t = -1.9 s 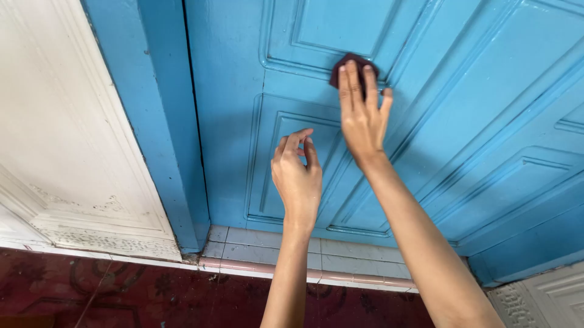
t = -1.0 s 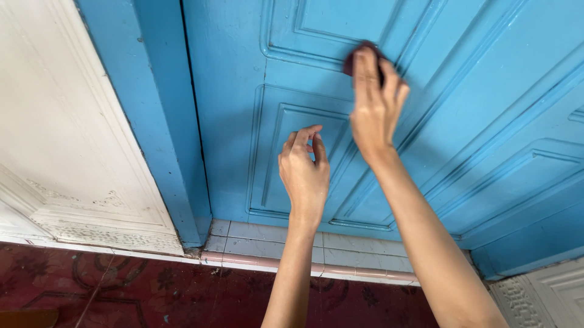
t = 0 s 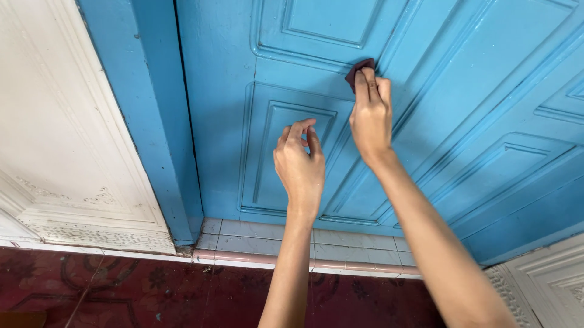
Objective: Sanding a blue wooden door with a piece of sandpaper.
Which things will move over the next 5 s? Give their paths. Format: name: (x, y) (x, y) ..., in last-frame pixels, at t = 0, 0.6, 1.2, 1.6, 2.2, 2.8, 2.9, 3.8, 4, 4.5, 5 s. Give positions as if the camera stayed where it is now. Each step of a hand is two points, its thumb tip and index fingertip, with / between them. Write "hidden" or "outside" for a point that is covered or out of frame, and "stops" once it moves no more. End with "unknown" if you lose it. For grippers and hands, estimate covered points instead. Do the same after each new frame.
folded dark maroon sandpaper: (360, 73) (371, 77) (370, 80) (330, 60) (378, 60) (339, 76) (368, 80) (530, 32) outside outside outside
left hand: (310, 131)/(312, 121) (325, 134)/(327, 126) (351, 144)/(352, 136) (307, 136)/(308, 126) (305, 139)/(306, 133) (300, 142)/(301, 135) (299, 143)/(300, 135) (412, 113)/(417, 92) (462, 48)/outside outside outside
right hand: (367, 96)/(365, 73) (376, 103)/(371, 78) (384, 107)/(371, 87) (336, 98)/(335, 61) (374, 93)/(380, 62) (343, 102)/(341, 75) (367, 109)/(368, 78) (535, 30)/(549, 14) outside outside outside

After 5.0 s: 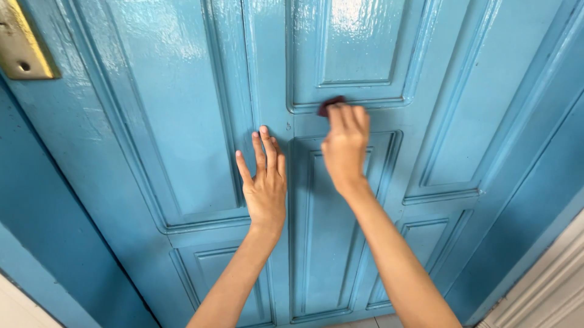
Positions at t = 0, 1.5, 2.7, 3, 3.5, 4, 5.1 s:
folded dark maroon sandpaper: (331, 106) (318, 108) (310, 112) (337, 109) (356, 100) (312, 103) (398, 97)
right hand: (336, 136)/(333, 110) (334, 117)/(316, 102) (322, 120)/(306, 108) (349, 118)/(331, 103) (364, 123)/(355, 98) (322, 131)/(314, 103) (399, 119)/(394, 103)

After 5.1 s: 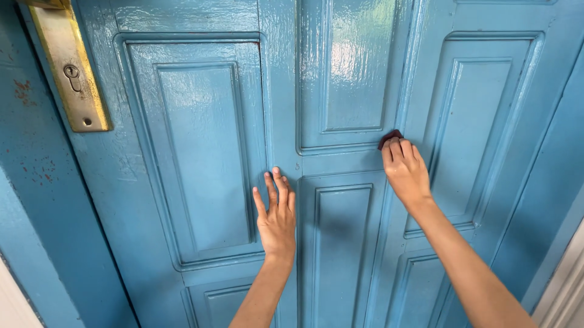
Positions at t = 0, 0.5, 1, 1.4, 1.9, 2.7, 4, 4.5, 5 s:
folded dark maroon sandpaper: (391, 139) (322, 141) (298, 147) (298, 139) (299, 152) (346, 163) (327, 189) (375, 190) (342, 191)
right hand: (394, 157)/(388, 144) (322, 165)/(318, 145) (303, 162)/(298, 145) (304, 154)/(300, 136) (312, 168)/(306, 149) (348, 186)/(343, 161) (340, 202)/(332, 185) (386, 201)/(376, 183) (356, 202)/(344, 187)

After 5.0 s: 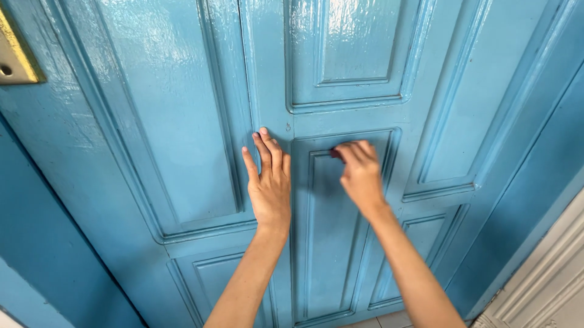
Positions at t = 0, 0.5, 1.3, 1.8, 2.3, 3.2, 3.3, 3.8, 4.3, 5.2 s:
folded dark maroon sandpaper: (337, 152) (318, 156) (315, 156) (351, 148) (323, 151) (352, 154) (346, 159) (298, 152) (298, 151) (301, 164)
right hand: (352, 164)/(339, 148) (333, 164)/(322, 150) (334, 167)/(324, 147) (360, 165)/(353, 140) (335, 165)/(325, 144) (357, 148)/(356, 140) (351, 154)/(348, 142) (311, 167)/(306, 147) (298, 168)/(298, 151) (305, 180)/(298, 164)

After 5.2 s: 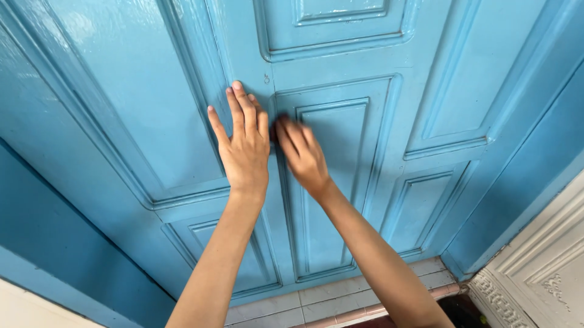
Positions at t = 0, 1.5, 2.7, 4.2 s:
folded dark maroon sandpaper: (282, 124) (291, 197) (365, 109) (339, 134)
left hand: (252, 126)/(248, 99) (248, 131)/(246, 95) (244, 130)/(242, 95) (278, 145)/(249, 94)
right hand: (288, 141)/(278, 124) (294, 204)/(289, 194) (367, 130)/(367, 104) (340, 142)/(335, 132)

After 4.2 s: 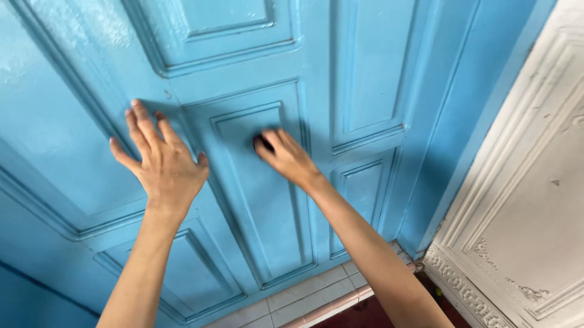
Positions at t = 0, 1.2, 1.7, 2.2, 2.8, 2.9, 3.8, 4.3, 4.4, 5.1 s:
folded dark maroon sandpaper: (263, 143) (338, 99) (337, 137) (278, 49) (283, 46) (294, 40) (284, 48) (283, 51) (268, 54) (179, 69)
left hand: (201, 161)/(160, 115) (300, 140)/(304, 121) (301, 142)/(303, 122) (295, 146)/(296, 134) (291, 146)/(294, 136) (292, 148)/(293, 137) (290, 149)/(291, 139) (293, 150)/(292, 140) (294, 149)/(295, 140) (297, 150)/(300, 136)
right hand: (266, 150)/(258, 142) (340, 105)/(341, 90) (336, 138)/(340, 128) (297, 68)/(279, 51) (294, 73)/(275, 48) (310, 53)/(290, 38) (296, 74)/(278, 48) (300, 73)/(281, 48) (278, 76)/(266, 53) (202, 98)/(190, 69)

